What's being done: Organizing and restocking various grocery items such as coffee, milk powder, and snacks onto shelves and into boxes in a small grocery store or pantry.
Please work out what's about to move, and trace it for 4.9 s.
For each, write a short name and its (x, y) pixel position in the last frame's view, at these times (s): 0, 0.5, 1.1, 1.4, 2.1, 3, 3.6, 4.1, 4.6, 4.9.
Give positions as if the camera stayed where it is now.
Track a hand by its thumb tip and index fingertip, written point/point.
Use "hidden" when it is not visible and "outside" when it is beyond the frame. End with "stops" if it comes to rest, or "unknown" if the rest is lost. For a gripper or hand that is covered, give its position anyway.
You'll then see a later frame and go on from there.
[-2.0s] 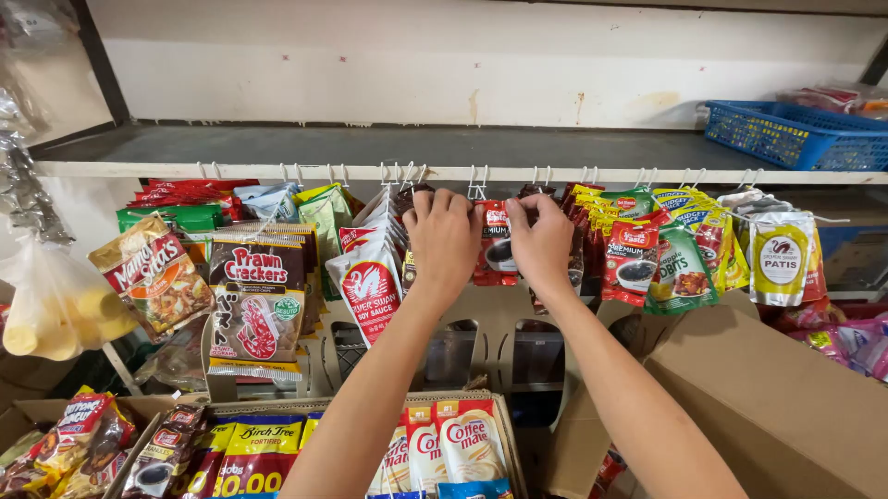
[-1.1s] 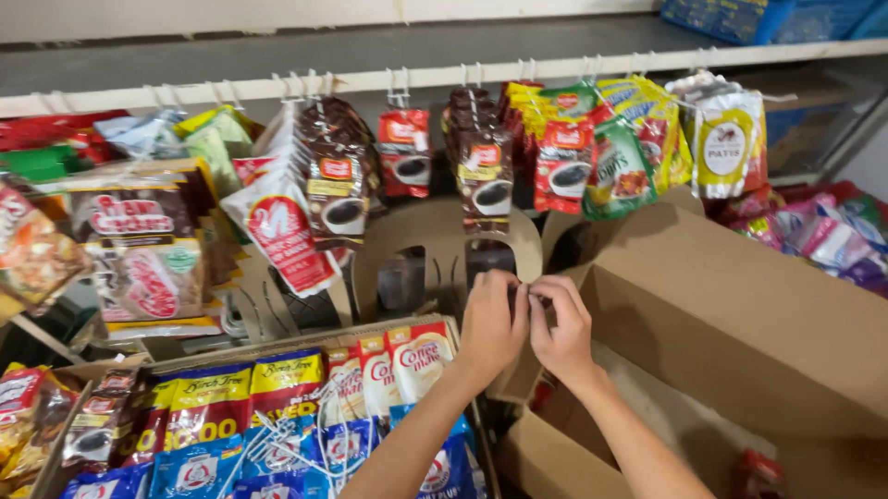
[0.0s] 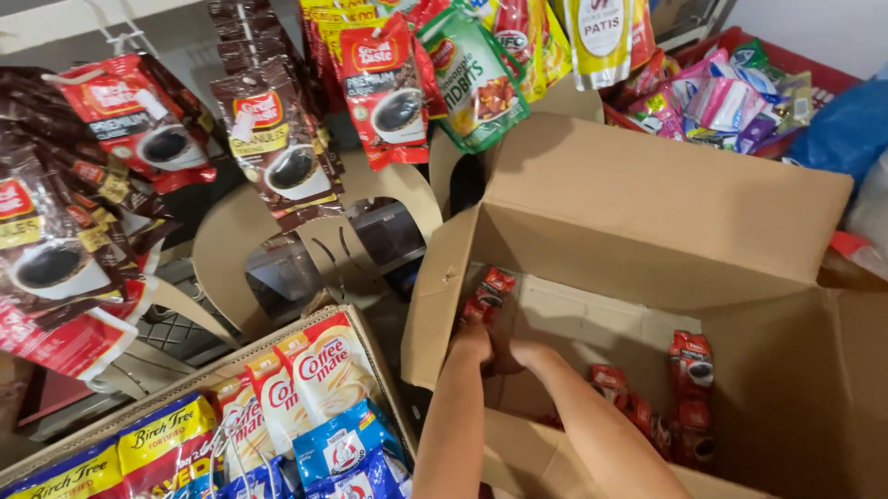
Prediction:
red coffee sachet strip: hidden (477, 314) (512, 300) (516, 286) (414, 289) (147, 184) (171, 157) (159, 136) (164, 116) (180, 134)
left hand: (485, 338)/(468, 313) (481, 330)/(451, 303) (495, 286)/(463, 277) (511, 278)/(495, 281) (382, 308)/(382, 313) outside (27, 116)/(24, 139) (95, 172)/(20, 106) (172, 200)/(130, 126) (229, 233)/(199, 176)
right hand: (465, 342)/(466, 336) (433, 346)/(427, 335) (516, 296)/(516, 294) (526, 272)/(525, 277) (436, 257)/(430, 279) (70, 117)/(117, 110) (89, 67)/(127, 67) (113, 88)/(128, 59) (203, 183)/(153, 123) (235, 223)/(186, 186)

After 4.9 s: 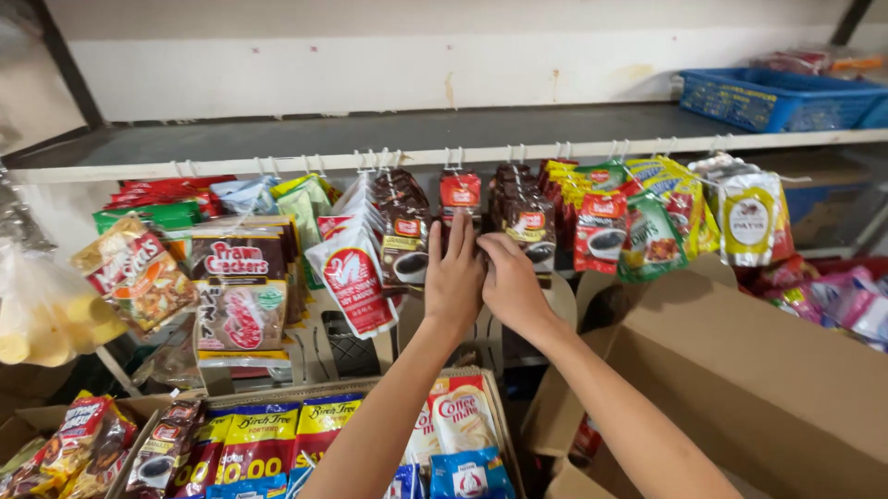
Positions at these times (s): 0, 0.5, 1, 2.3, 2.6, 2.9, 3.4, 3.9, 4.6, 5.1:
red coffee sachet strip: hidden hidden outside outside outside (703, 475) (558, 361) (502, 326) (476, 245) (457, 216)
left hand: (474, 272)/(473, 238) (600, 407)/(600, 379) (695, 498)/(692, 481) outside outside (693, 466)/(663, 419) (556, 347)/(541, 333) (492, 316)/(479, 312) (459, 228)/(454, 232) (452, 211)/(443, 214)
right hand: (493, 264)/(480, 238) (637, 401)/(636, 386) outside outside outside (707, 473)/(711, 466) (567, 384)/(572, 367) (525, 310)/(504, 302) (494, 214)/(492, 223) (476, 189)/(481, 196)

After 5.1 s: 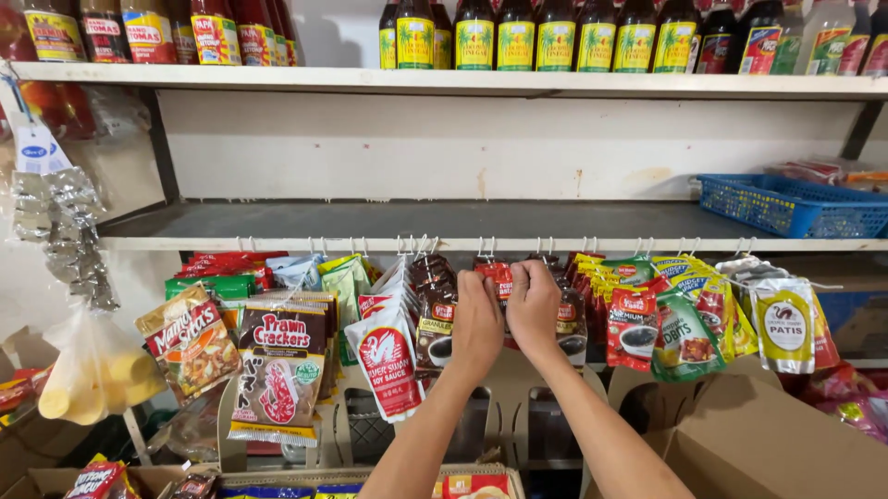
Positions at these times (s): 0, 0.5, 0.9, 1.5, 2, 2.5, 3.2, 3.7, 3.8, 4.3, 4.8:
left hand: (492, 282)/(484, 284) (497, 305)/(488, 268) (494, 323)/(494, 279) (485, 322)/(491, 280) (508, 357)/(515, 316) (616, 471)/(617, 452) outside outside outside outside outside
right hand: (516, 263)/(519, 269) (511, 273)/(510, 272) (506, 296)/(511, 283) (501, 302)/(505, 277) (517, 354)/(516, 312) (646, 470)/(644, 441) outside outside outside outside outside

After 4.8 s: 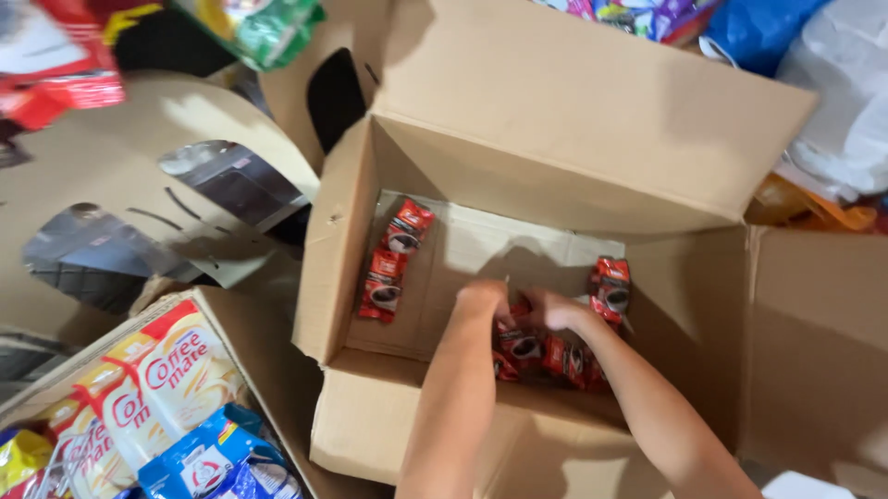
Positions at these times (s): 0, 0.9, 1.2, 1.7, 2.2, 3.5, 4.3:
red coffee sachet strip: (519, 340) (476, 265) (367, 283) outside outside outside outside
left hand: (508, 328)/(497, 315) (464, 241)/(448, 238) (286, 270)/(290, 258) outside unknown
right hand: (513, 328)/(517, 306) (490, 239)/(482, 235) (352, 249)/(344, 247) outside unknown

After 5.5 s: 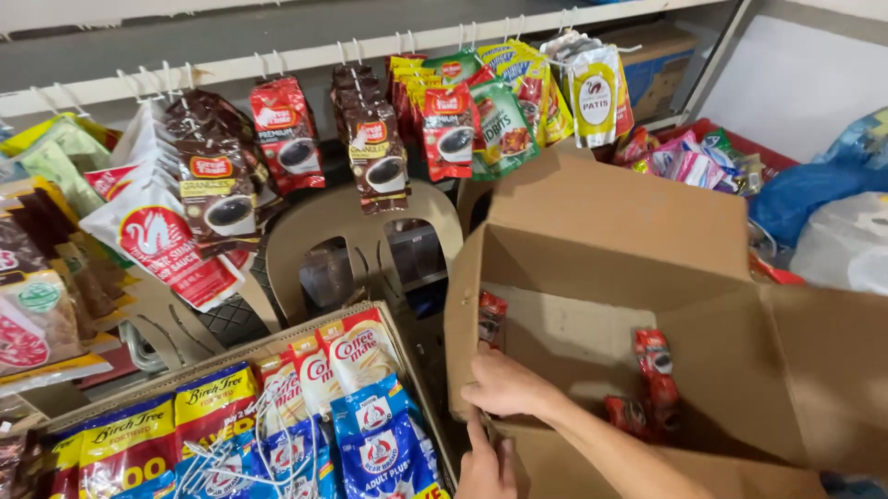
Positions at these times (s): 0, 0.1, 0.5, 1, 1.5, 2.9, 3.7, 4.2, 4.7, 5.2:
red coffee sachet strip: (490, 320) (490, 320) (490, 320) (490, 320) (504, 344) (569, 341) (524, 375) (497, 353) (416, 265) (328, 168)
large open cardboard box: (617, 353) (623, 338) (607, 342) (615, 331) stops
left hand: (506, 444)/(464, 403) (508, 444)/(465, 402) (461, 442)/(440, 411) (541, 313)/(533, 306) (502, 351)/(488, 328) (534, 332)/(533, 333) (523, 342)/(513, 340) (504, 320)/(490, 315) (400, 228)/(392, 230) (307, 124)/(296, 125)
right hand: (469, 386)/(469, 358) (472, 386)/(488, 380) (448, 401)/(463, 370) (472, 415)/(463, 405) (521, 408)/(513, 395) (571, 323)/(565, 327) (530, 327)/(525, 332) (520, 299)/(511, 304) (432, 218)/(432, 221) (348, 101)/(358, 106)

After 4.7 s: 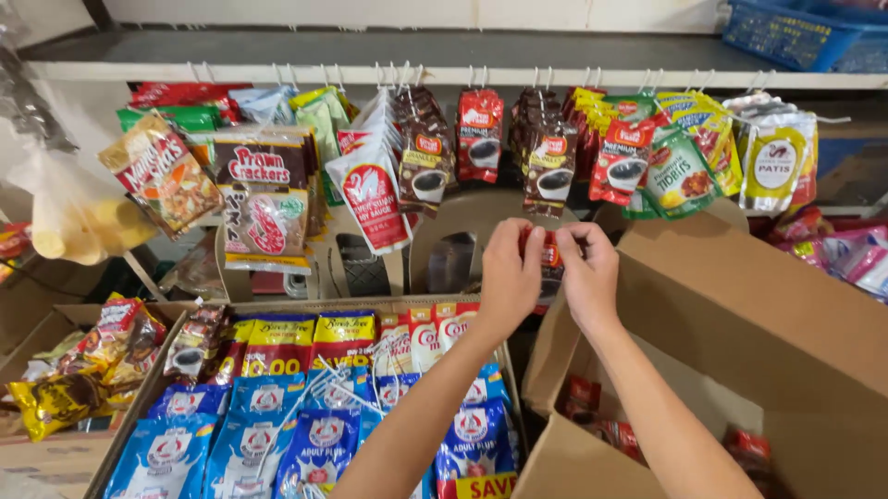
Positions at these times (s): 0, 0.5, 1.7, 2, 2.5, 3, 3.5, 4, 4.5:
red coffee sachet strip: (551, 261) (502, 171) (477, 135) (477, 125) (477, 116) (467, 155) stops
left hand: (538, 230)/(529, 231) (491, 128)/(481, 127) (462, 104)/(453, 96) (464, 126)/(465, 106) (469, 140)/(472, 103) (522, 230)/(518, 216) (634, 347)/(632, 341) (569, 378)/(567, 375) (564, 381)/(565, 376)
right hand: (562, 233)/(560, 236) (525, 119)/(530, 124) (495, 104)/(499, 100) (479, 144)/(481, 108) (481, 160)/(482, 108) (541, 243)/(532, 208) (632, 345)/(635, 323) (597, 394)/(596, 374) (589, 391)/(588, 392)

